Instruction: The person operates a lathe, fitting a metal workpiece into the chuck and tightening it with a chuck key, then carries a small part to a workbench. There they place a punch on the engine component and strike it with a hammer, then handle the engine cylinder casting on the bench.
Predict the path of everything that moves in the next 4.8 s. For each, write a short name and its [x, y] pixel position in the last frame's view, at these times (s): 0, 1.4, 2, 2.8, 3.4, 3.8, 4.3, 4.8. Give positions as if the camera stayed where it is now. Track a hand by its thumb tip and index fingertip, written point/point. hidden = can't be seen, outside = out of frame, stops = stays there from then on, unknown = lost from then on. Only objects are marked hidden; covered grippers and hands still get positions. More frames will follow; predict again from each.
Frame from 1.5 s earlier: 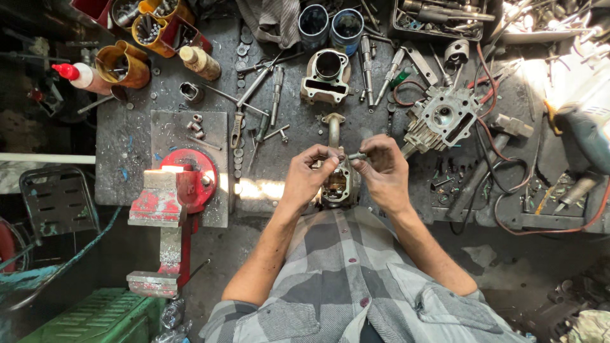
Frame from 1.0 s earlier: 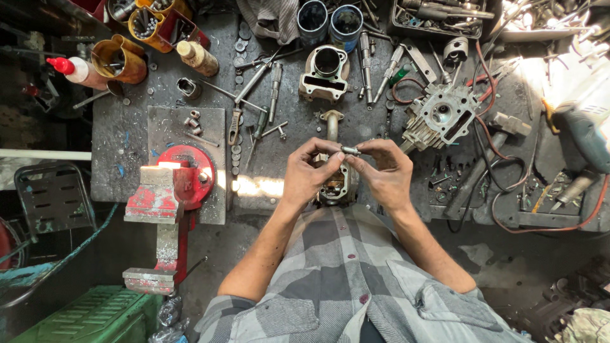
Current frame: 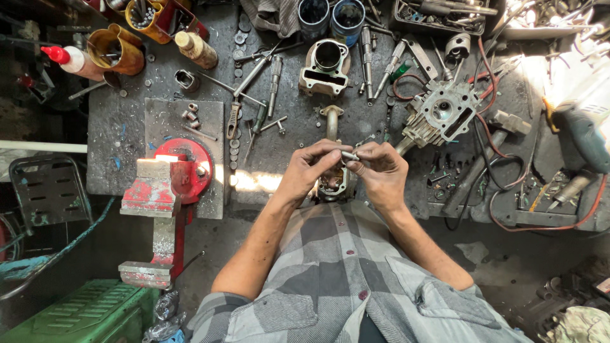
small metal valve guide: [349, 155] [354, 158] [349, 150] [339, 143] stops
left hand: [336, 155]/[346, 148] [350, 162]/[351, 149] [336, 157]/[339, 145] [330, 151]/[333, 140] [335, 152]/[341, 138] [337, 150]/[340, 134] [341, 146]/[342, 130] [336, 146]/[342, 126]
right hand: [350, 164]/[362, 159] [356, 159]/[369, 167] [351, 156]/[361, 154] [346, 151]/[344, 139] [349, 143]/[348, 136] [353, 144]/[351, 136] [351, 147]/[351, 137] [347, 150]/[350, 134]

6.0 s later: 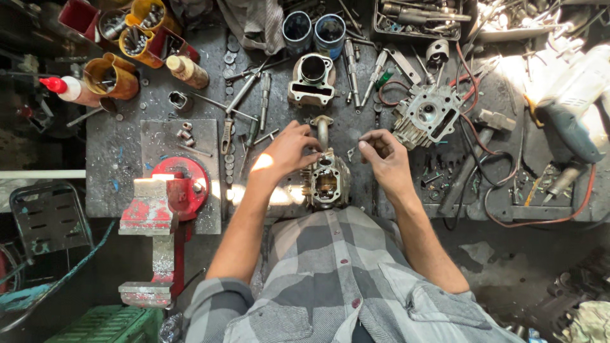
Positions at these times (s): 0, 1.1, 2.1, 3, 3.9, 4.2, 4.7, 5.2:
left hand: [320, 158]/[319, 149] [325, 147]/[325, 147] [325, 149]/[326, 148] [314, 183]/[321, 167] [322, 172]/[323, 166] [326, 169]/[326, 165] [322, 176]/[324, 160] [311, 176]/[315, 172]
right hand: [361, 145]/[362, 141] [359, 157]/[357, 152] [351, 162]/[350, 155] [344, 160]/[342, 154] [352, 160]/[349, 157] [345, 157]/[343, 154] [344, 158]/[342, 155] [343, 162]/[342, 159]

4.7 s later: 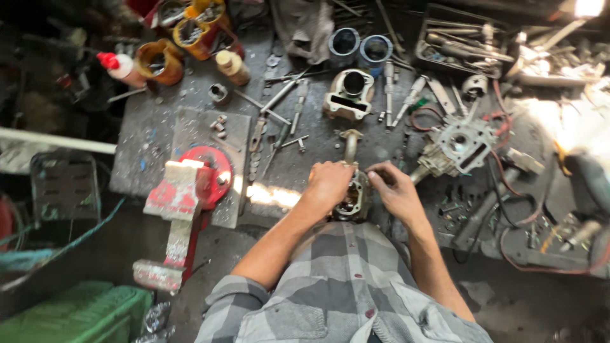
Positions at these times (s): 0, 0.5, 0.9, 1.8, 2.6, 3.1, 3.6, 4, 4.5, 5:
steel punch: [389, 91] [389, 91] [389, 91] [388, 92] [342, 151] [344, 137] [316, 148] [312, 160] [318, 161] [322, 163]
sledge hammer with dark handle: [501, 187] [501, 187] [501, 187] [501, 187] [501, 187] [506, 191] [522, 206] [505, 245] outside [495, 248]
left hand: [343, 188]/[348, 174] [333, 186]/[337, 184] [330, 190]/[332, 187] [326, 171]/[324, 160] [336, 125]/[346, 118] [338, 125]/[351, 130] [311, 132]/[324, 136] [308, 145]/[319, 149] [312, 147]/[321, 149] [316, 148]/[326, 151]
right hand: [370, 174]/[368, 171] [368, 178]/[368, 175] [366, 182]/[366, 178] [384, 120]/[392, 116] [420, 193]/[416, 169] [471, 205]/[504, 206] [505, 217]/[514, 208] [547, 282]/[543, 255] outside [481, 226]/[486, 233]

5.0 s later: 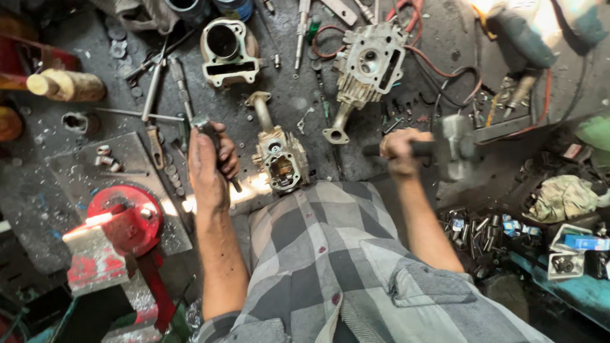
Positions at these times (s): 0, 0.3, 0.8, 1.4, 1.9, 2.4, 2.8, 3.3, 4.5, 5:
steel punch: [214, 150] [224, 126] [265, 117] [276, 114] [264, 114] stops
sledge hammer with dark handle: [429, 149] [432, 147] [421, 147] [372, 109] [327, 114] [316, 118] [310, 122] [316, 106] [323, 111] [312, 126]
left hand: [200, 136]/[219, 129] [215, 128]/[233, 121] [258, 117]/[277, 107] [298, 109]/[285, 122] [291, 112]/[275, 127] [295, 114]/[281, 127] [293, 112]/[283, 127] [291, 109]/[279, 124] [286, 113]/[279, 128] [288, 114]/[278, 130]
right hand: [409, 134]/[416, 138] [398, 131]/[404, 144] [386, 128]/[398, 144] [366, 129]/[357, 120] [315, 107]/[307, 119] [290, 112]/[291, 118] [292, 123]/[292, 123] [299, 116]/[298, 114] [305, 109]/[298, 104] [293, 126]/[286, 124]

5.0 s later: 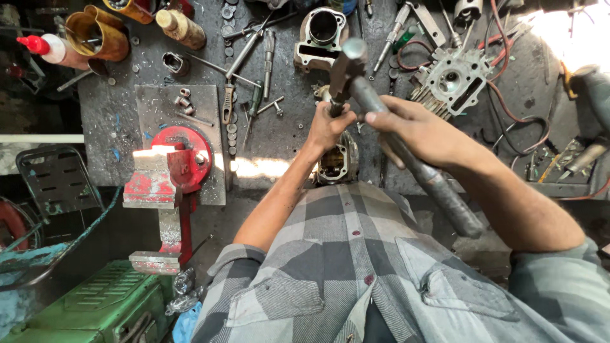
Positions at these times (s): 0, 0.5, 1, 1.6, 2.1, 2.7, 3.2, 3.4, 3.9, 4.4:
sledge hammer with dark handle: [386, 124] [466, 66] [398, 118] [386, 120] [515, 58] [436, 86] [375, 130] [388, 128] [445, 58] [469, 73]
right hand: [372, 118]/[361, 116] [437, 72]/[415, 58] [395, 113]/[387, 116] [374, 113]/[371, 120] [524, 62]/[475, 34] [445, 92]/[424, 104] [366, 127]/[371, 133] [382, 118]/[373, 126] [439, 84]/[423, 101] [493, 109]/[449, 98]

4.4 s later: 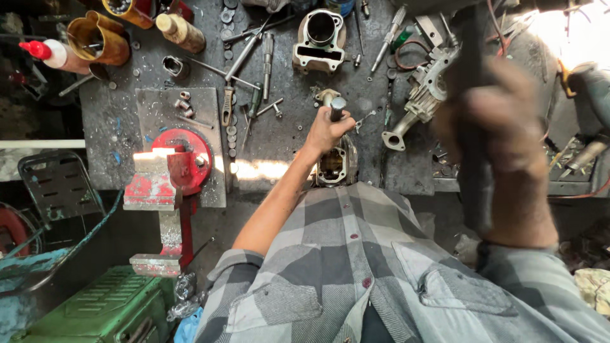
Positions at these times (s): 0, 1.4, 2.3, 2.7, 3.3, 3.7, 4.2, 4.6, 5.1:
sledge hammer with dark handle: [472, 81] [392, 134] [404, 128] [511, 91] [429, 112] [423, 112] [490, 93] [393, 118] [519, 99]
left hand: [352, 120]/[336, 130] [351, 125]/[336, 136] [358, 129]/[344, 138] [354, 132]/[336, 137] stops
right hand: [497, 117]/[452, 106] [379, 124]/[377, 141] [391, 122]/[394, 145] [523, 93]/[477, 92] [430, 123]/[419, 133] [432, 137]/[419, 126] [494, 117]/[466, 123] [394, 130]/[394, 144] [496, 108]/[461, 119]

